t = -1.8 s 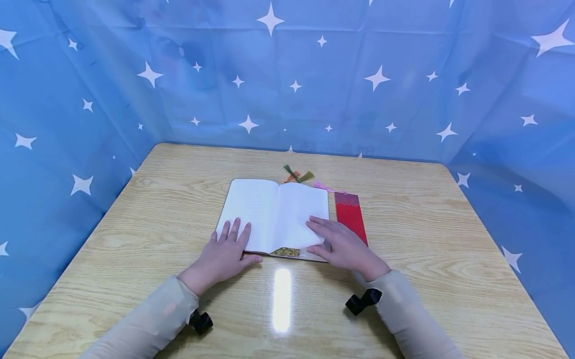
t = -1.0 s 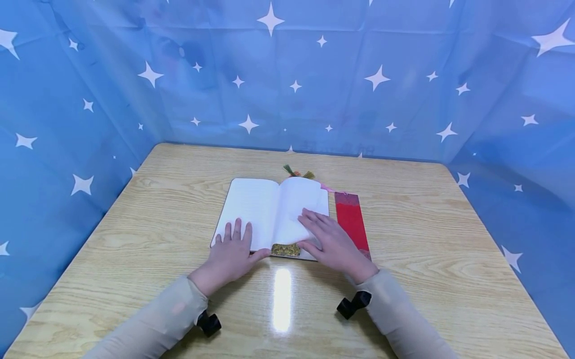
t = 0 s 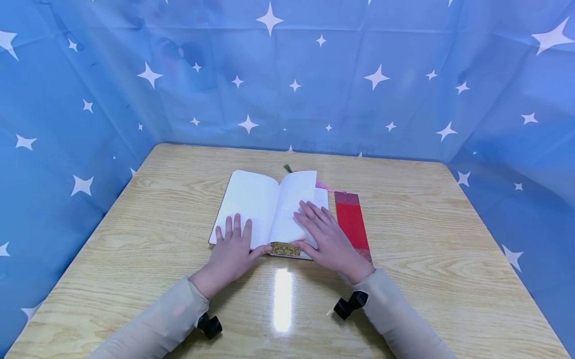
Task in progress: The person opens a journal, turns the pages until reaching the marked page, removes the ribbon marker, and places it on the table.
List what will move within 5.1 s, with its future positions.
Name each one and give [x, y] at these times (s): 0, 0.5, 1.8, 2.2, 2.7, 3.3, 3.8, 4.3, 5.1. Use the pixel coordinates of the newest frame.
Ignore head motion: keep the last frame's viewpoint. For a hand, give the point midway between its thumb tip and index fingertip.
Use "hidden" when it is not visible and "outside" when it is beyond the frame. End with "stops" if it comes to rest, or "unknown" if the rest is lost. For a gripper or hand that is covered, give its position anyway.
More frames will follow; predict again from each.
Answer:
yellow bookmark with green tassel: [286, 248] [286, 248] [286, 248] [286, 248] [286, 248] [286, 248] [287, 218] [292, 216] [302, 207]
right hand: [301, 230] [300, 229] [308, 217] [310, 216] [311, 210] [307, 217] [305, 221] [310, 215] [321, 202]

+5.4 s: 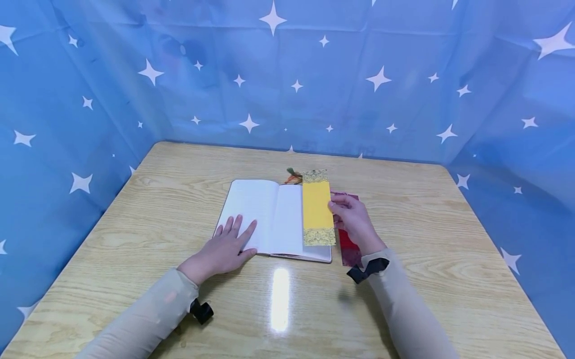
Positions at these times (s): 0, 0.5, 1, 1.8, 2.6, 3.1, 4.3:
yellow bookmark with green tassel: [317, 206] [327, 208] [340, 210] [364, 216] [380, 225] [382, 229] [381, 231]
right hand: [335, 202] [346, 203] [359, 206] [383, 214] [400, 220] [403, 224] [402, 225]

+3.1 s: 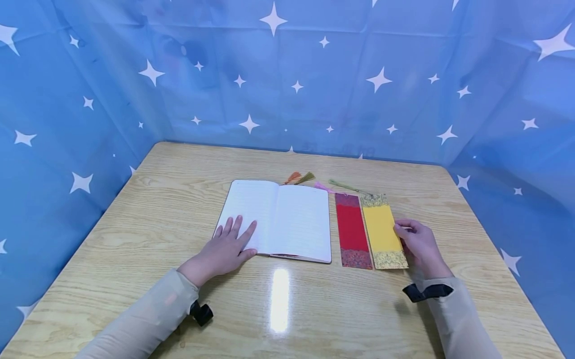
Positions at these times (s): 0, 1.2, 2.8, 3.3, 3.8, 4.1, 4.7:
right hand: [403, 224] [402, 226] [339, 237] [331, 238] [328, 240] [326, 237] unknown

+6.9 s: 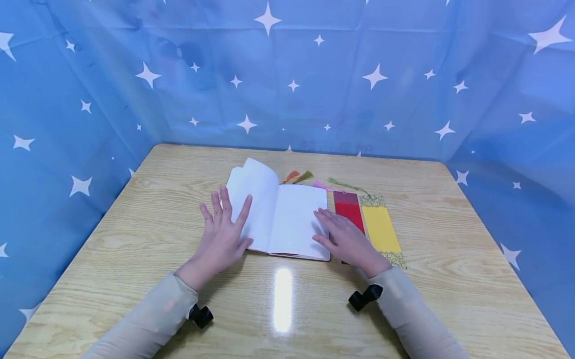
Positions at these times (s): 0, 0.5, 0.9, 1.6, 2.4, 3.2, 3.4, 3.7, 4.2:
left hand: [258, 221] [260, 228] [258, 231] [257, 233] unknown

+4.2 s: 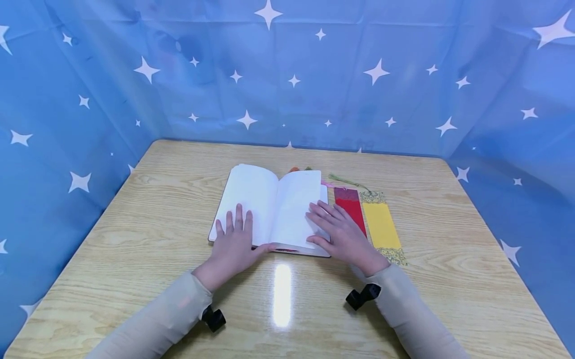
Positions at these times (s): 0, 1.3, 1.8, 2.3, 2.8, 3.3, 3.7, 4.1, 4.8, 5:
right hand: [316, 228] [317, 226] [319, 228] [321, 230] [322, 235] stops

